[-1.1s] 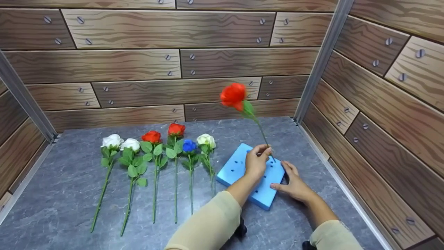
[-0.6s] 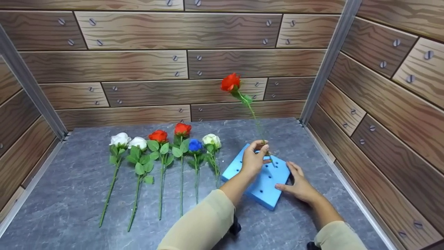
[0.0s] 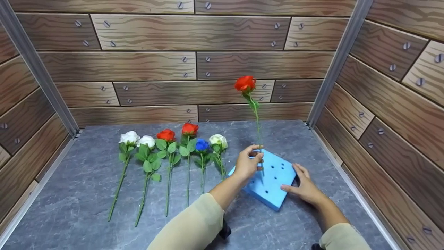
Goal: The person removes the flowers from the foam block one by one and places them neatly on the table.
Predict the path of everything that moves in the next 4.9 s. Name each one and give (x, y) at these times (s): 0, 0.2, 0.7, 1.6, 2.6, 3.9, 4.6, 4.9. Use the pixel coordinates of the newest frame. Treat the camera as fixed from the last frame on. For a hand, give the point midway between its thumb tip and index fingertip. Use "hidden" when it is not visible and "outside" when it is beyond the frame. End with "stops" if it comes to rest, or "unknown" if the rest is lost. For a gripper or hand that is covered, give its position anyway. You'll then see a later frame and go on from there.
red rose with long green stem: (257, 122) (256, 124) (249, 128) (215, 135) (188, 144) (127, 154) (99, 162) (98, 169)
left hand: (268, 154) (265, 156) (257, 160) (220, 168) (191, 176) (128, 186) (101, 191) (99, 195)

